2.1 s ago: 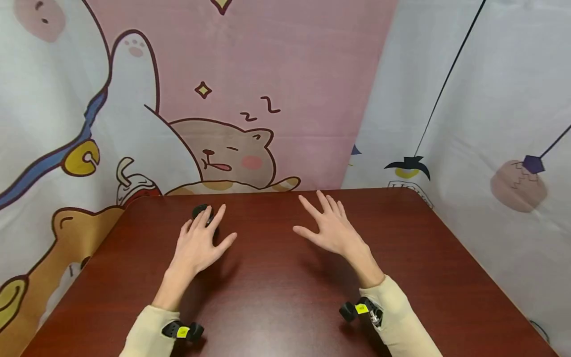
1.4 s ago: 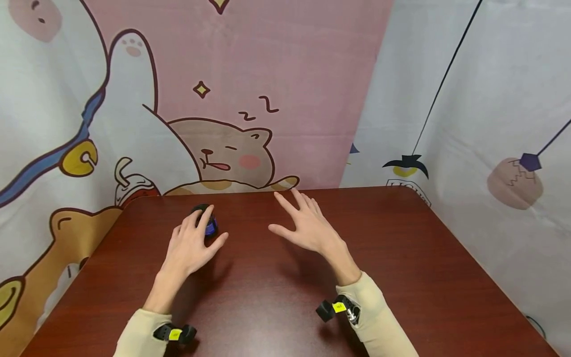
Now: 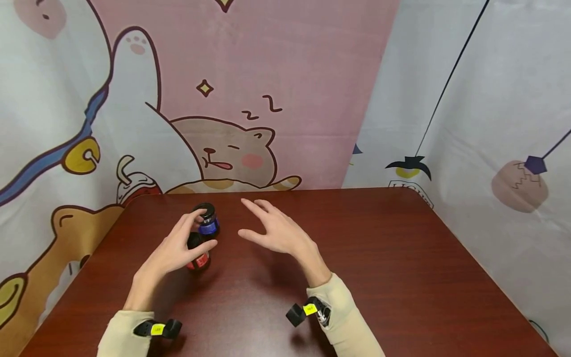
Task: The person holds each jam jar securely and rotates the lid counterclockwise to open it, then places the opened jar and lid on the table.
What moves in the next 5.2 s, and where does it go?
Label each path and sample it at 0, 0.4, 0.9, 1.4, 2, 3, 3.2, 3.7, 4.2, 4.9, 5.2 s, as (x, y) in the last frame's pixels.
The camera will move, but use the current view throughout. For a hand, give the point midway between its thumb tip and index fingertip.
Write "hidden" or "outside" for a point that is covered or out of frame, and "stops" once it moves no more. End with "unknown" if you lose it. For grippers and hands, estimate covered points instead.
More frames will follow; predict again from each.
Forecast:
glass jam jar with red label: (198, 257) (198, 257) (198, 257) (198, 257) (198, 257) (194, 253) (194, 253) (196, 253) (199, 250) (205, 245) (209, 243)
black jar lid with white underside: (194, 241) (194, 241) (194, 241) (194, 241) (194, 241) (190, 243) (191, 242) (193, 242) (195, 239) (203, 233) (207, 231)
left hand: (216, 226) (210, 229) (204, 233) (201, 238) (201, 247) (204, 256) (205, 255) (207, 254) (208, 253) (215, 249) (218, 249)
right hand: (246, 216) (238, 220) (226, 226) (218, 231) (201, 239) (196, 244) (196, 244) (198, 243) (198, 240) (204, 237) (207, 236)

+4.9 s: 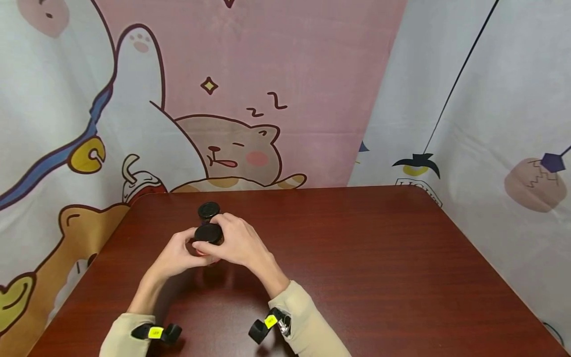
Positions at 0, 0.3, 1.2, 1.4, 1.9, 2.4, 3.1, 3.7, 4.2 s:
glass jam jar with red label: (211, 245) (214, 243) (235, 235) (239, 234) (250, 230) (264, 230) (279, 228) (287, 221) (287, 220)
black jar lid with white underside: (208, 233) (212, 231) (235, 223) (239, 222) (251, 218) (266, 219) (282, 217) (292, 210) (293, 210)
left hand: (220, 249) (223, 248) (246, 240) (250, 239) (263, 233) (276, 234) (291, 231) (300, 225) (297, 228)
right hand: (209, 237) (212, 236) (235, 227) (239, 227) (252, 222) (266, 223) (282, 220) (292, 212) (292, 211)

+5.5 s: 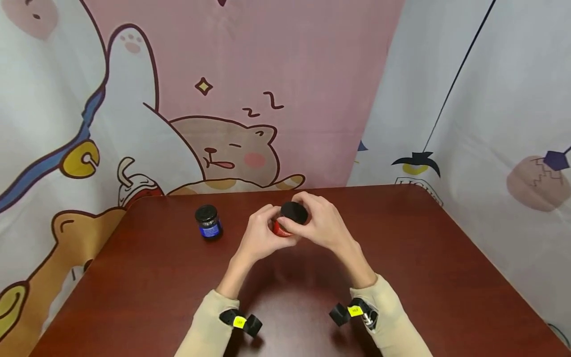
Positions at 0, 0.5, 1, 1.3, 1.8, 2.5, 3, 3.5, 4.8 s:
glass jam jar with red label: (286, 223) (286, 223) (286, 225) (286, 226) (287, 230) (286, 233) (286, 237) (285, 230) (286, 221)

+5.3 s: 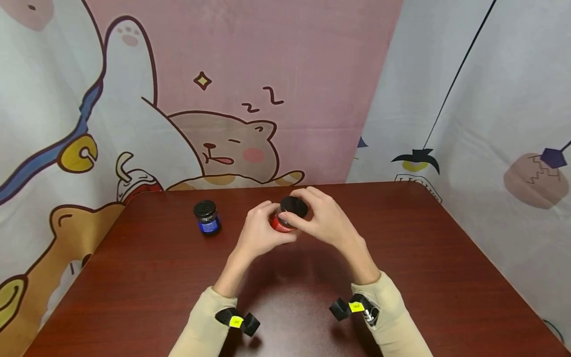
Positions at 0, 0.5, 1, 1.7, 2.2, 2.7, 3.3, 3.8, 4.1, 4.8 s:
glass jam jar with red label: (285, 219) (287, 224) (287, 231) (283, 219) (283, 221) (284, 224) (286, 229) (285, 227) (282, 222) (276, 211)
left hand: (299, 225) (302, 229) (302, 230) (296, 227) (296, 227) (299, 229) (302, 234) (300, 232) (297, 228) (289, 217)
right hand: (292, 209) (291, 212) (288, 211) (294, 208) (293, 213) (295, 215) (295, 218) (296, 212) (297, 207) (301, 202)

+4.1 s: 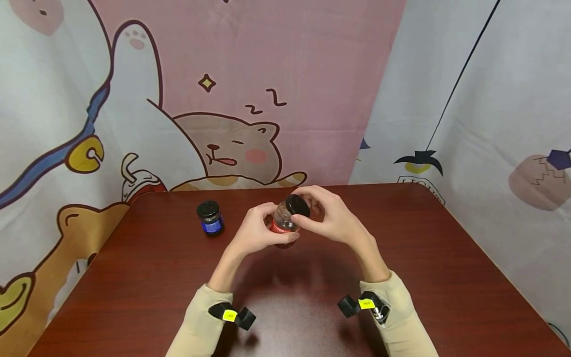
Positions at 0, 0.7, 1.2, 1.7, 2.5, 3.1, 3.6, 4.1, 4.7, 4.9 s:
glass jam jar with red label: (285, 222) (279, 212) (274, 210) (270, 209) (264, 210) (261, 213) (261, 216) stops
black jar lid with white underside: (298, 205) (300, 201) (301, 201) (299, 200) (295, 207) (292, 214) (288, 223) stops
left hand: (300, 228) (292, 217) (288, 214) (284, 213) (277, 214) (274, 217) (272, 220) stops
right hand: (300, 208) (303, 203) (305, 204) (302, 203) (298, 210) (297, 216) (293, 224) (291, 226) stops

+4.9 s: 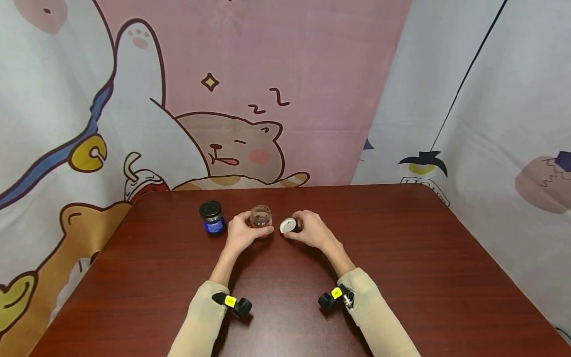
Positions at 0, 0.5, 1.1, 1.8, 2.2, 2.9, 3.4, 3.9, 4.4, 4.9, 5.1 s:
left hand: (272, 223) (272, 223) (272, 220) (268, 211) (263, 202) (254, 197) (242, 194) (230, 193) (222, 195) (215, 197) (214, 199)
right hand: (295, 229) (296, 233) (299, 230) (301, 219) (294, 211) (285, 204) (271, 202) (261, 200) (252, 198) (241, 194) (236, 193)

